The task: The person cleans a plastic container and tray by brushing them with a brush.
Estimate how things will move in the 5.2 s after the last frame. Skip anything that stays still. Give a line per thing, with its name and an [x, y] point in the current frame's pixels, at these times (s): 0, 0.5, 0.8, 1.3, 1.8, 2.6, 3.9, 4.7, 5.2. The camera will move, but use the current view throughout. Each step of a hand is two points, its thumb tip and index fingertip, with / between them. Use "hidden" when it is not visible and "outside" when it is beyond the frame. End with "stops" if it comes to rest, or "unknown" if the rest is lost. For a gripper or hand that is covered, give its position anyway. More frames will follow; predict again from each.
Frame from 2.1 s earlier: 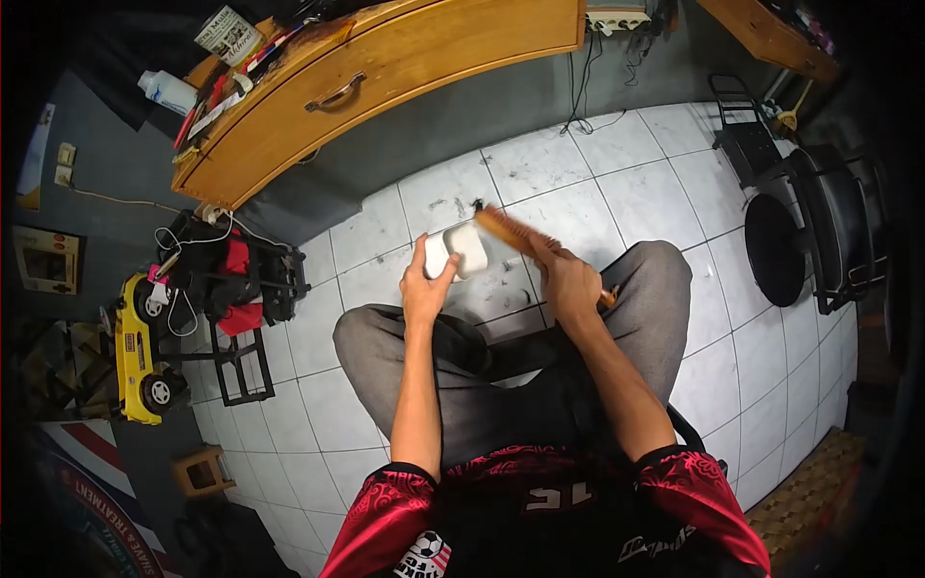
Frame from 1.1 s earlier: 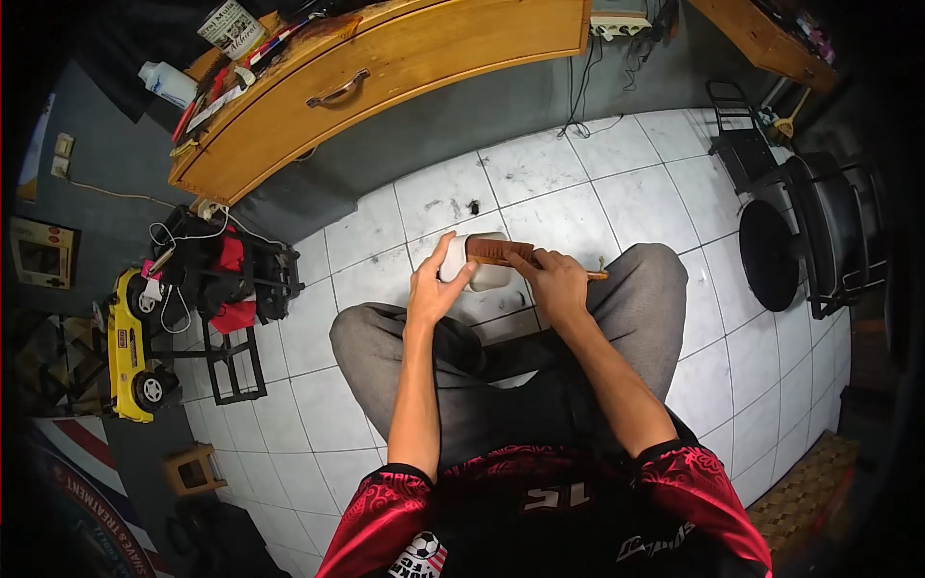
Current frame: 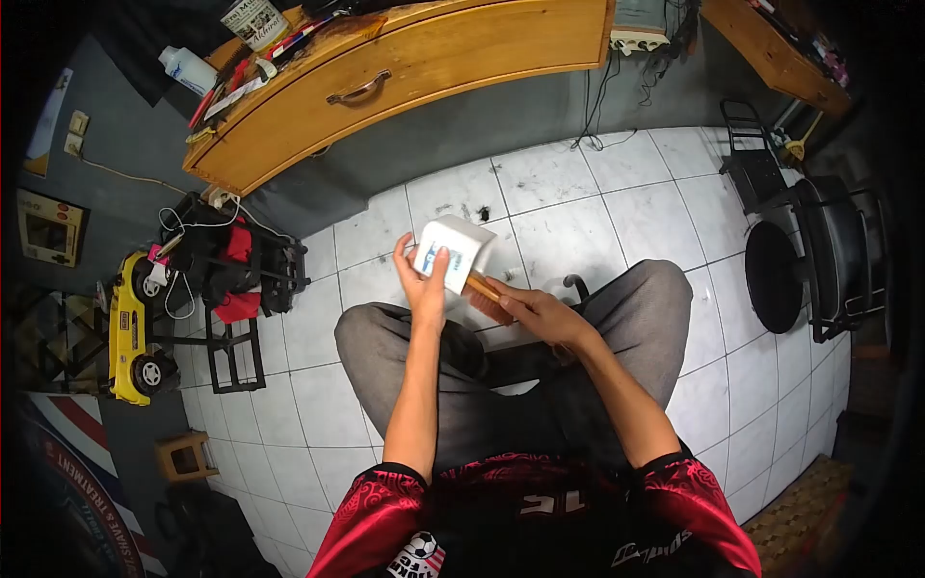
white square plastic container: [451, 253] [452, 256] [457, 258] [446, 253] [463, 252] [450, 244] [418, 238] [425, 247] [452, 251]
wooden brush with brown bristles: [497, 298] [499, 277] [495, 294] [503, 281] [500, 301] [515, 280] [553, 242] [513, 285] [504, 219]
left hand: [442, 249]/[410, 235] [443, 246]/[439, 243] [442, 247]/[443, 246] [432, 242]/[435, 245] [442, 248]/[448, 242] [437, 240]/[437, 236] [385, 245]/[410, 234] [417, 250]/[391, 236] [464, 260]/[409, 236]
right hand: [501, 302]/[488, 273] [513, 298]/[504, 265] [499, 302]/[492, 275] [526, 293]/[514, 272] [507, 297]/[494, 289] [523, 277]/[503, 293] [572, 251]/[536, 258] [532, 304]/[525, 271] [529, 260]/[531, 222]

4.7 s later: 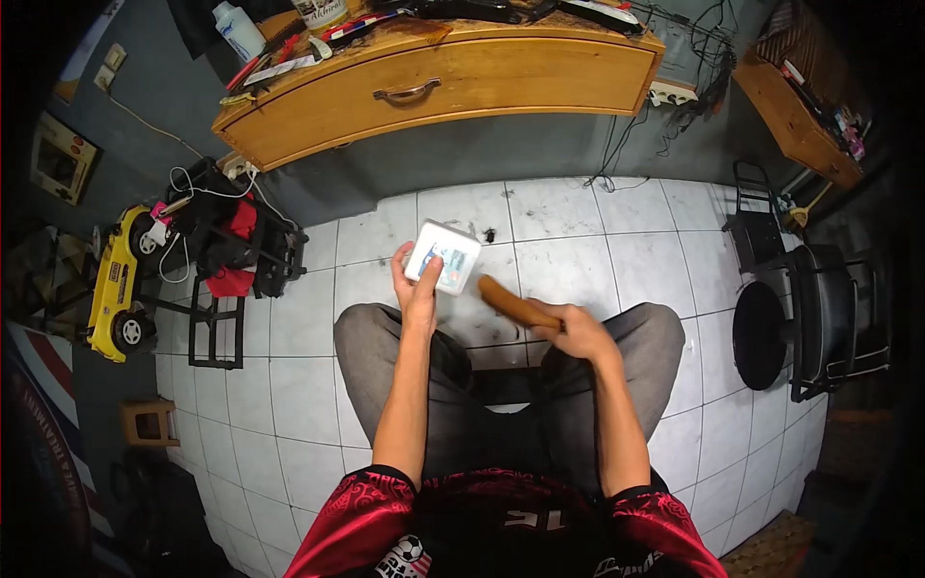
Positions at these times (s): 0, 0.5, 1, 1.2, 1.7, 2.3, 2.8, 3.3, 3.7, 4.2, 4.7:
white square plastic container: [444, 257] [470, 268] [505, 186] [503, 146] [556, 39] outside [663, 1] [682, 17] [691, 25] [693, 17] [643, 6]
wooden brush with brown bristles: [520, 308] [527, 243] [565, 141] [596, 134] [634, 13] outside outside [731, 5] [737, 17] [738, 9] outside
red hair clip: hidden hidden [604, 8] [604, 8] [604, 8] [604, 8] [604, 8] outside outside outside outside
left hand: [436, 258]/[411, 240] [484, 276]/[431, 244] [514, 210]/[479, 142] [515, 170]/[466, 102] [512, 14]/[526, 36] [590, 7]/outside [607, 4]/outside [607, 6]/[608, 4] outside [616, 26]/[613, 15] outside
right hand: [536, 329]/[534, 296] [545, 286]/[552, 251] [582, 183]/[585, 150] [616, 157]/[617, 143] [546, 30]/[604, 26] outside outside [698, 12]/[714, 8] [706, 20]/[722, 20] [705, 10]/[724, 18] [654, 1]/[678, 2]

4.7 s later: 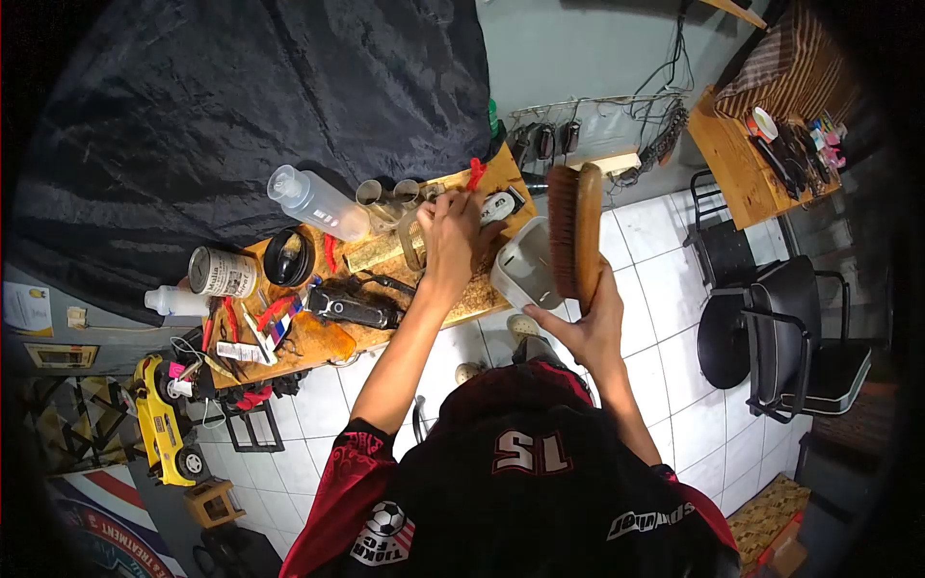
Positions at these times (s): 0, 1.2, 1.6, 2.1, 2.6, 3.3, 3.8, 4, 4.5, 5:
white square plastic container: [530, 266] [503, 263] stops
wooden brush with brown bristles: [577, 243] [413, 286] [321, 357] [334, 396] [491, 432] [650, 400] [664, 379] [660, 355] [645, 393] [625, 390]
translucent brown plastic grid tray: [418, 238] [347, 325] [311, 405] [328, 433] [491, 383] [620, 366] [622, 372] [626, 375] [635, 388] [613, 383]
left hand: [498, 220]/[483, 193] [342, 375]/[334, 364] [321, 441]/[273, 441] [315, 469]/[312, 415] [437, 394]/[475, 359] [613, 356]/[615, 347] [620, 365]/[621, 335] [619, 362]/[628, 338] [624, 370]/[638, 348] [597, 370]/[610, 342]
right hand: [531, 308]/[579, 249] [400, 352]/[413, 321] [330, 403]/[333, 389] [342, 439]/[349, 423] [523, 459]/[524, 425] [663, 429]/[670, 398] [678, 411]/[677, 383] [670, 385]/[679, 355] [664, 411]/[667, 382] [647, 411]/[655, 379]

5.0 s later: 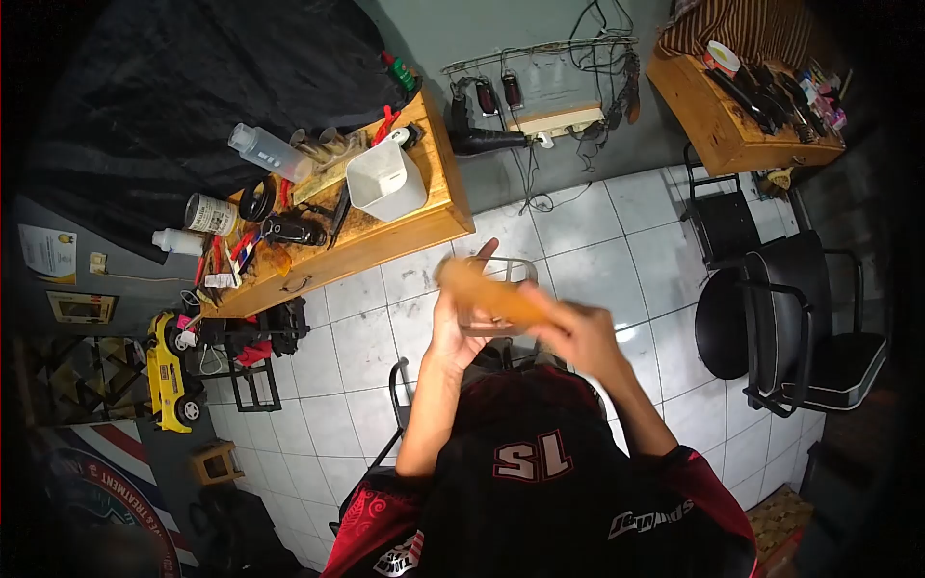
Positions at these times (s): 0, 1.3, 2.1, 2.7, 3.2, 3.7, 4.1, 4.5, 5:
wooden brush with brown bristles: [496, 296] [513, 245] [393, 293] [305, 326] [297, 293] [310, 268] [336, 234] [334, 198] [287, 240]
translucent brown plastic grid tray: [497, 296] [476, 302] [369, 296] [284, 305] [273, 330] [281, 304] [289, 293] [311, 281] [282, 294]
left hand: [448, 263]/[492, 251] [430, 274]/[480, 265] [330, 284]/[367, 258] [258, 321]/[279, 290] [246, 334]/[275, 303] [253, 309]/[277, 283] [262, 290]/[284, 268] [291, 285]/[292, 265] [298, 306]/[274, 267]
right hand: [533, 330]/[531, 286] [534, 286]/[542, 239] [410, 340]/[411, 295] [328, 352]/[314, 319] [316, 323]/[306, 289] [325, 306]/[320, 266] [345, 281]/[350, 247] [323, 266]/[334, 247] [303, 283]/[312, 265]

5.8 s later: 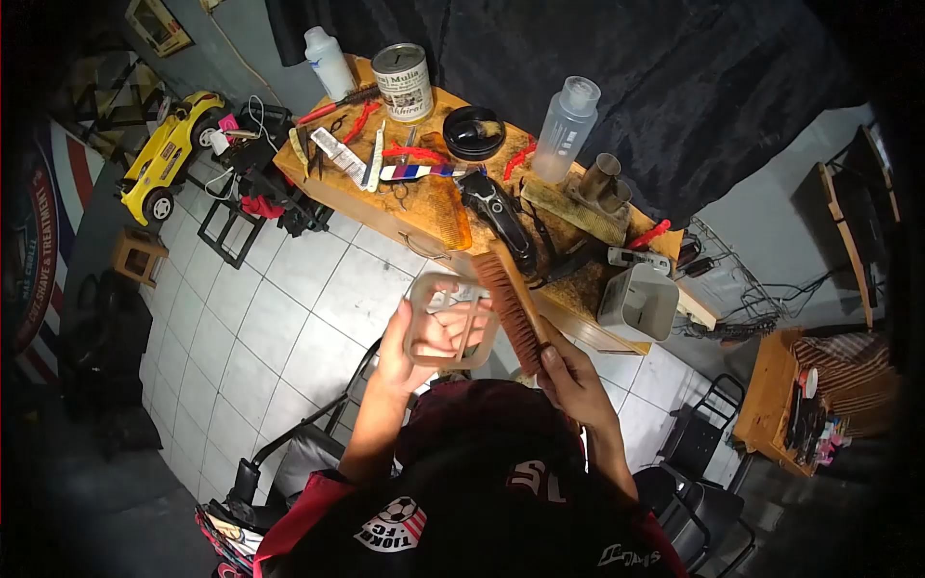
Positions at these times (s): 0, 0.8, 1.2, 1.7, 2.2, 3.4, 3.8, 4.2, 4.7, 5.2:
wooden brush with brown bristles: [513, 308] [491, 326] [479, 338] [471, 324] [520, 277] [536, 323] [529, 304] [500, 322] [457, 287] [466, 267]
translucent brown plastic grid tray: [451, 321] [506, 306] [484, 299] [461, 324] [469, 332] [454, 335] [461, 295] [453, 274] [452, 341] [430, 327]
left hand: [397, 299]/[450, 277] [479, 298]/[517, 303] [447, 281]/[486, 260] [418, 288]/[461, 274] [426, 292]/[473, 282] [399, 294]/[460, 282] [425, 262]/[473, 252] [422, 247]/[464, 242] [450, 307]/[459, 280] [410, 309]/[443, 276]
right hand: [542, 350]/[534, 317] [510, 377]/[533, 329] [511, 379]/[529, 327] [496, 364]/[503, 317] [526, 332]/[555, 288] [554, 378]/[568, 342] [527, 371]/[541, 338] [503, 380]/[527, 342] [460, 354]/[491, 310] [459, 332]/[494, 292]

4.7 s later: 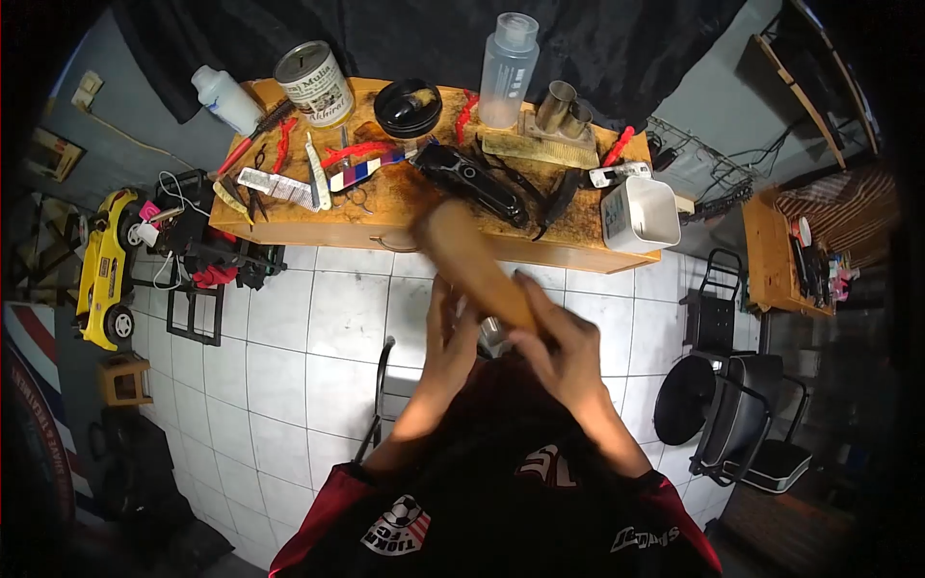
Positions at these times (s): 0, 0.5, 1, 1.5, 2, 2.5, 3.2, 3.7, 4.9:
wooden brush with brown bristles: [474, 270] [476, 245] [553, 207] [704, 205] [714, 205] stops
translucent brown plastic grid tray: [487, 327] [464, 324] [448, 316] [608, 246] [665, 204] [670, 210] [664, 213] [663, 217] [657, 217]
left hand: [473, 293]/[464, 262] [439, 315]/[450, 265] [405, 290]/[463, 262] [625, 291]/[594, 200] [659, 253]/[656, 164] [668, 254]/[660, 165] [663, 258]/[660, 184] [661, 261]/[667, 204] [657, 260]/[665, 207]
right hand: [507, 337]/[521, 280] [498, 316]/[516, 260] [557, 274]/[572, 237] [663, 257]/[676, 219] [690, 229]/[694, 225] [691, 237]/[696, 236] [688, 225]/[689, 221] [688, 234]/[689, 224] [682, 222]/[679, 215]

